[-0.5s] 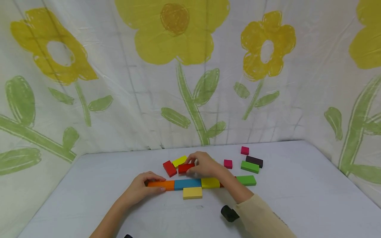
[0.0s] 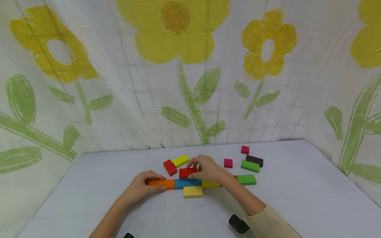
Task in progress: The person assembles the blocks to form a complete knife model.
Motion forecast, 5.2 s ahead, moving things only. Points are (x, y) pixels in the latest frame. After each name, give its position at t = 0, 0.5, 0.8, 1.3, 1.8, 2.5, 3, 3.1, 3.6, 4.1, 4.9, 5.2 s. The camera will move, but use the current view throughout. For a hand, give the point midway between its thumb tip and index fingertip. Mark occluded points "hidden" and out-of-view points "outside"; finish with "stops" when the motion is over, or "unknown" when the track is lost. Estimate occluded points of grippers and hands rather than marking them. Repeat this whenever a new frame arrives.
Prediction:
red block: (188, 173) (190, 185) (191, 191) (192, 199) stops
right hand: (186, 174) (187, 186) (188, 193) (189, 199) (190, 203) (190, 203) (191, 202) (191, 201) (190, 187) (182, 165) (174, 160) (175, 164)

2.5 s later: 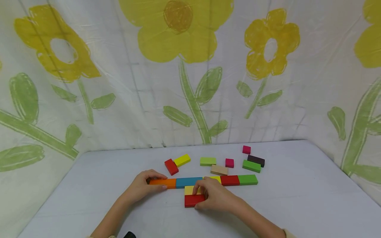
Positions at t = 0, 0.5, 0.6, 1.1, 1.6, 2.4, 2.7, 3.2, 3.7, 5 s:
bright yellow block: (182, 160) (182, 160) (182, 160) (182, 160) (182, 160) (182, 160) (182, 162) (182, 164) (184, 165) (192, 193)
right hand: (192, 202) (192, 201) (192, 200) (191, 186) (183, 165) (176, 160) (177, 163) (177, 164) (178, 166) (185, 195)

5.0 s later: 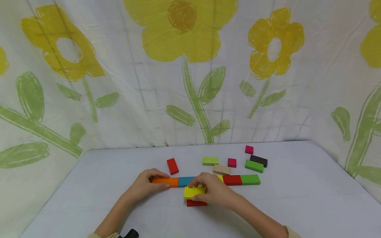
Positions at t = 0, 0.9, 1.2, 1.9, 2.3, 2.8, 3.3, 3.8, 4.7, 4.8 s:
bright yellow block: (195, 192) (197, 209) stops
right hand: (187, 194) (190, 209) (190, 211) (191, 212) (191, 211) (191, 204) (186, 186) (177, 170) (169, 165) (169, 165)

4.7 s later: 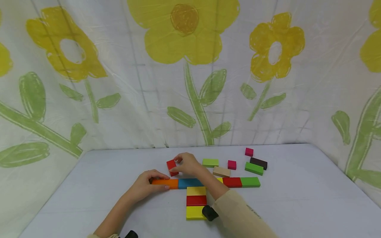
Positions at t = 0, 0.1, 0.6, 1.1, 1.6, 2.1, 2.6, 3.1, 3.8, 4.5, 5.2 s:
red block: (173, 168) (172, 168) (172, 168) (175, 164) (177, 165) (185, 164) (191, 166) (197, 168) (210, 180) (215, 190) (216, 192)
left hand: (167, 182) (167, 182) (167, 182) (167, 182) (167, 182) (170, 181) (188, 188) (195, 198) (196, 201) stops
right hand: (170, 167) (169, 167) (169, 166) (171, 165) (174, 165) (181, 164) (187, 166) (195, 169) (206, 181) (211, 190) (211, 193)

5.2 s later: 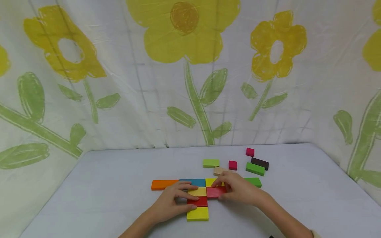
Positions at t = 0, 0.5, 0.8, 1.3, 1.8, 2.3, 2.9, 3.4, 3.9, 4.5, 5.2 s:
green block: (255, 169) (255, 169) (255, 169) (255, 169) (255, 169) (255, 169) (255, 169) (254, 170) (254, 170) (250, 166) (236, 177)
right hand: (212, 194) (212, 195) (212, 194) (212, 193) (220, 186) (240, 171) (252, 169) (251, 171) (251, 170) (247, 167) (232, 178)

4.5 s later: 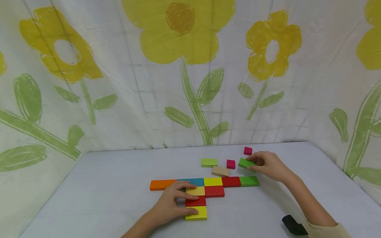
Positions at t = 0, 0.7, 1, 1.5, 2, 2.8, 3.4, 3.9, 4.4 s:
green block: (248, 165) (234, 176) (227, 185) (221, 194) (217, 200) stops
right hand: (245, 166) (230, 177) (223, 185) (215, 195) (211, 201) (210, 202) (210, 202) (210, 198) (213, 186)

